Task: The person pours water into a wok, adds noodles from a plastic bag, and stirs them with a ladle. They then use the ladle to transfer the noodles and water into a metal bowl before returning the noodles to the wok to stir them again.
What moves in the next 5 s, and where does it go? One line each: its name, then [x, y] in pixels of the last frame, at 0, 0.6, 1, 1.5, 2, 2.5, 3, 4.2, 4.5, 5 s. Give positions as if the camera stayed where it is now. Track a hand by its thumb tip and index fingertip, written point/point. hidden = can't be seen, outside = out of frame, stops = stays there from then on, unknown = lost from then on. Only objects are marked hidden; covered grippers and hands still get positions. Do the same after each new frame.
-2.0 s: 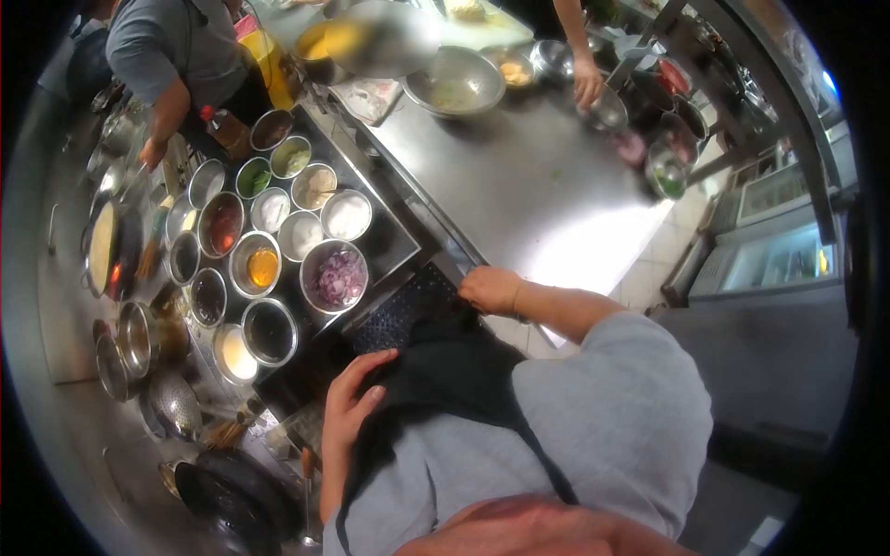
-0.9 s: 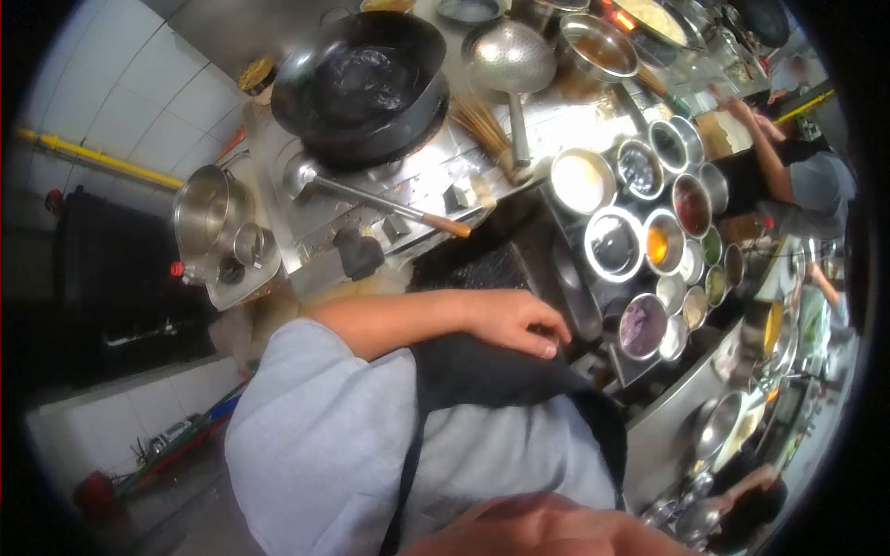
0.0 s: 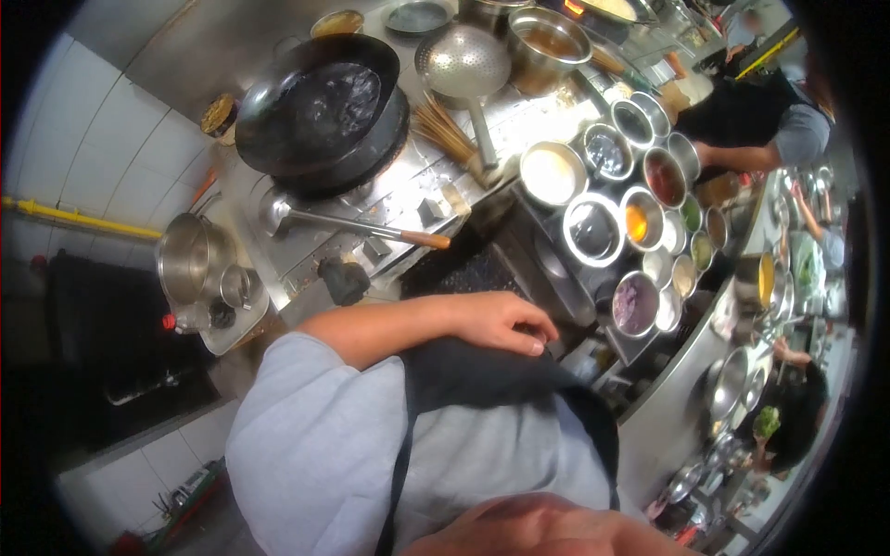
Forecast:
left hand: [539, 347]/[551, 331] [541, 351]/[556, 336] [559, 367]/[576, 358] [562, 373]/[576, 365] [557, 369]/[576, 359] [565, 365]/[581, 354] [550, 350]/[560, 335] [544, 357]/[557, 340] stops

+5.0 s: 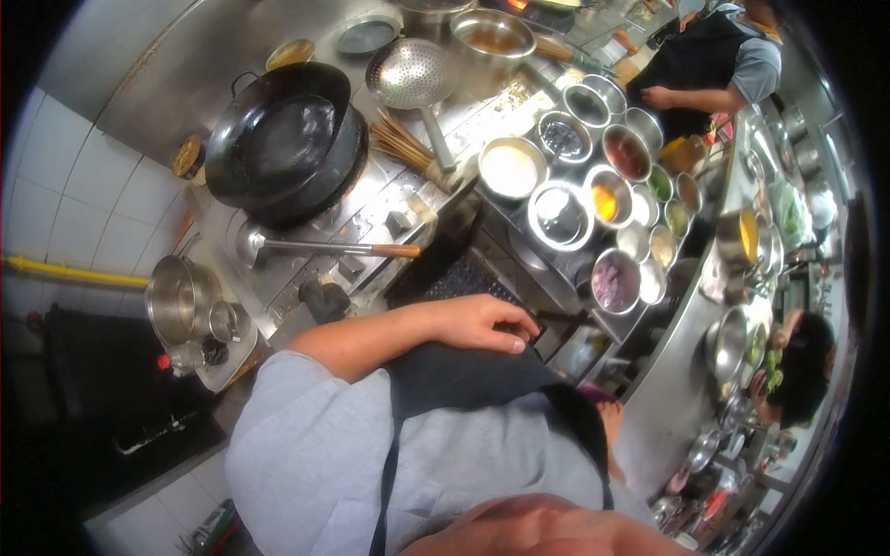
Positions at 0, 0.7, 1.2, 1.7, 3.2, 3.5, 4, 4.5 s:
left hand: [519, 345]/[532, 329] [530, 355]/[545, 342] [536, 354]/[554, 344] [534, 350]/[552, 339] stops

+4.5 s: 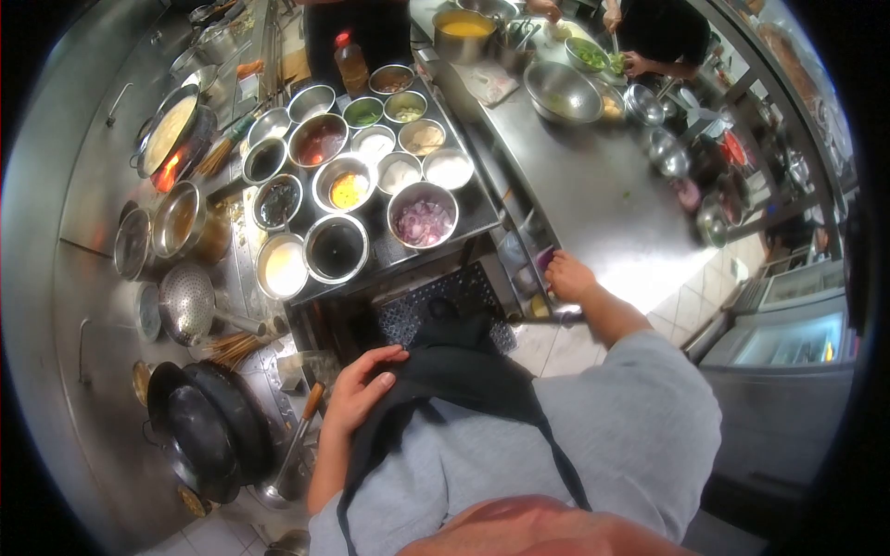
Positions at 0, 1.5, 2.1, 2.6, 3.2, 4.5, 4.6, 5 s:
bundle of pale yellow noodles: hidden hidden hidden hidden hidden [443, 196] [423, 213] [328, 295]
clear plastic bag: hidden hidden hidden hidden hidden [458, 177] [430, 196] [316, 300]
right hand: [555, 276]/[553, 274] [543, 280]/[547, 273] [543, 278]/[546, 275] [552, 278]/[553, 274] [536, 247]/[540, 235] [477, 162]/[456, 170] [447, 183]/[433, 188] [327, 271]/[316, 263]

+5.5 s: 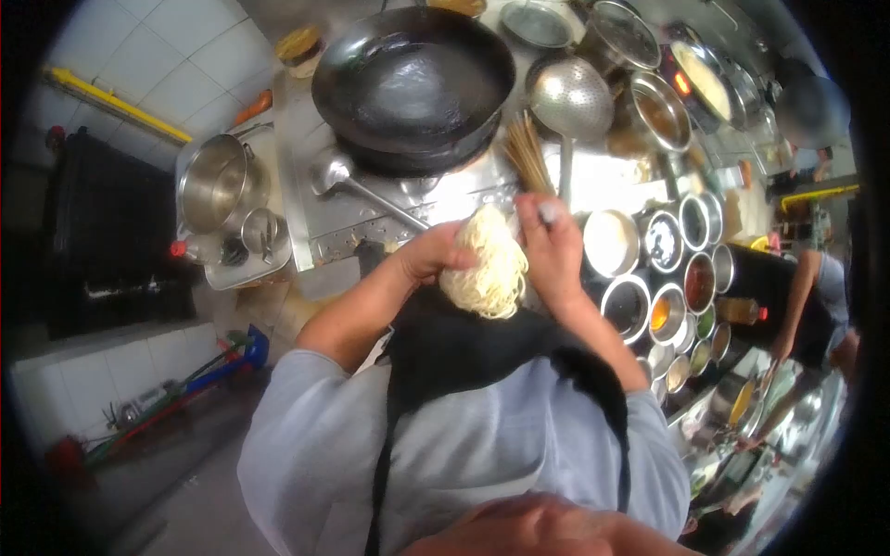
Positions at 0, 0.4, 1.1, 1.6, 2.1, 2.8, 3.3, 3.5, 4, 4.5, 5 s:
bundle of pale yellow noodles: [485, 264] [426, 175] [408, 93] [411, 97] [411, 90] stops
clear plastic bag: [485, 256] [422, 154] [401, 70] [408, 75] outside [560, 268] [519, 345] [551, 370] [677, 444] hidden hidden
left hand: [475, 253]/[504, 226] [387, 141]/[426, 135] [391, 52]/[387, 54] [414, 60]/[404, 61] outside [548, 261]/[554, 268] [518, 349]/[526, 332] [545, 366]/[550, 355] [599, 425]/[612, 413] [598, 407]/[600, 397] [615, 415]/[612, 409]
right hand: [524, 205]/[519, 206] [476, 132]/[470, 125] [503, 178]/[498, 171] [512, 197]/[509, 184] [509, 201]/[509, 187] [569, 278]/[573, 267] [533, 351]/[538, 339] [567, 380]/[567, 368] [678, 445]/[682, 444] [787, 419]/[791, 424] [692, 428]/[697, 422]

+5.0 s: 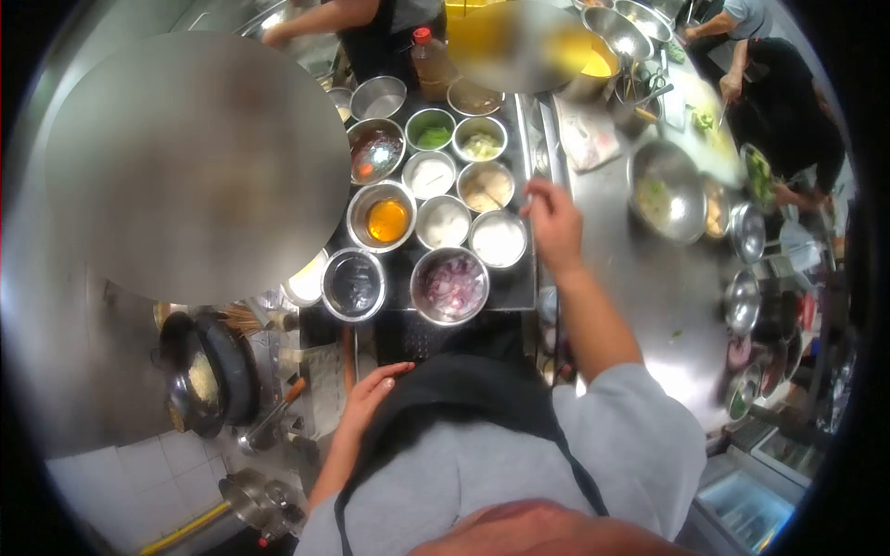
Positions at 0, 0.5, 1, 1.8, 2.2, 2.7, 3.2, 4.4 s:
metal ladle with wooden handle: [273, 416] [273, 416] [273, 416] [273, 416] [273, 416] [274, 420] [192, 395] [195, 372]
left hand: [392, 378]/[405, 363] [340, 483]/[369, 464] [342, 461]/[365, 445] [293, 449]/[301, 444] [276, 456]/[282, 452] [266, 459]/[268, 455] [256, 450]/[258, 447] [278, 460]/[281, 453]
right hand: [533, 199]/[527, 185] [422, 410]/[424, 401] [417, 389]/[419, 377] [379, 397]/[385, 389] [292, 412]/[279, 397] [290, 403]/[288, 397] [213, 384]/[207, 378] [215, 364]/[209, 356]

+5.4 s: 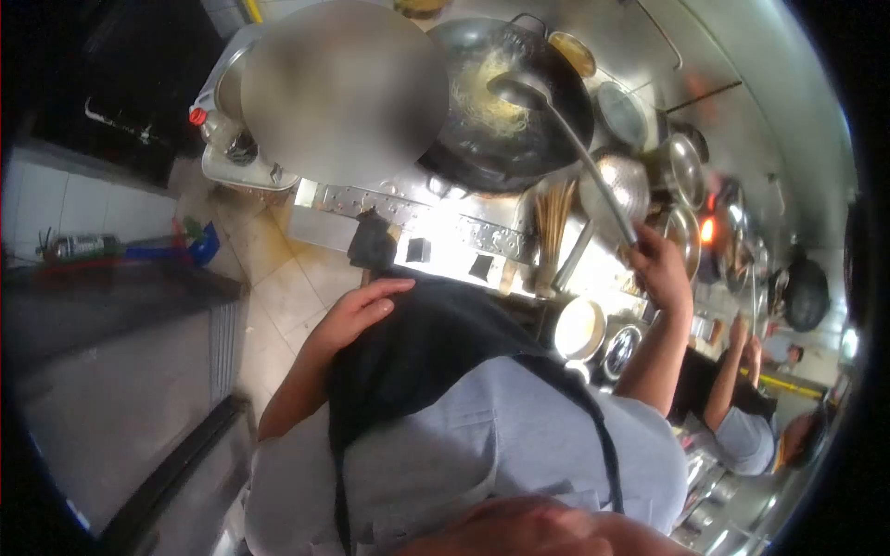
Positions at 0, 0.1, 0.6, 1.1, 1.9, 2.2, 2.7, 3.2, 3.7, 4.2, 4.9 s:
metal ladle with wooden handle: [580, 150] [580, 152] [545, 139] [562, 151] [566, 143] [569, 118] [567, 163] [565, 163] [435, 179] [407, 198] [487, 300]
left hand: [391, 302]/[410, 285] [395, 298]/[414, 281] [410, 290]/[428, 276] [409, 288]/[427, 274] [409, 288]/[428, 276] [418, 289]/[436, 277] [414, 288]/[434, 275] [416, 285]/[434, 274] [392, 292]/[413, 281] [370, 314]/[391, 303] [467, 425]/[485, 419]
right hand: [632, 250]/[632, 221] [624, 254]/[625, 227] [559, 217]/[561, 194] [571, 238]/[573, 212] [572, 223]/[574, 198] [566, 188]/[575, 162] [584, 249]/[590, 212] [564, 259]/[573, 229] [471, 251]/[468, 217] [455, 275]/[460, 259] [449, 393]/[453, 387]

